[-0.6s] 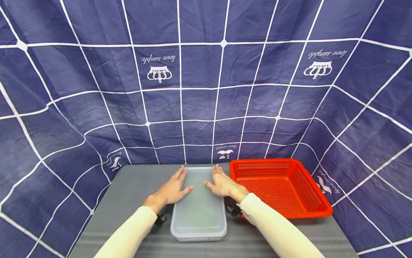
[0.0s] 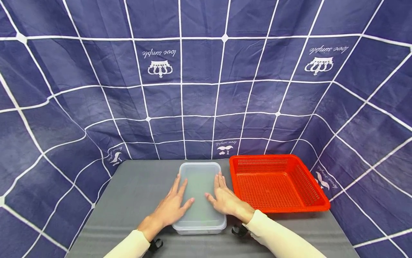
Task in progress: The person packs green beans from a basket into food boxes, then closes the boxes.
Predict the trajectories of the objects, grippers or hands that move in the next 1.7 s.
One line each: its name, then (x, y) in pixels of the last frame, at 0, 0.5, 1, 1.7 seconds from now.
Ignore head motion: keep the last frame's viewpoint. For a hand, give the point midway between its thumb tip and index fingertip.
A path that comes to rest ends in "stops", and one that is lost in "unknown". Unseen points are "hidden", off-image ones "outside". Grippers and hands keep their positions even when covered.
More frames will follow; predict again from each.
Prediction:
right hand: (209, 187) (209, 196) (208, 197) unknown

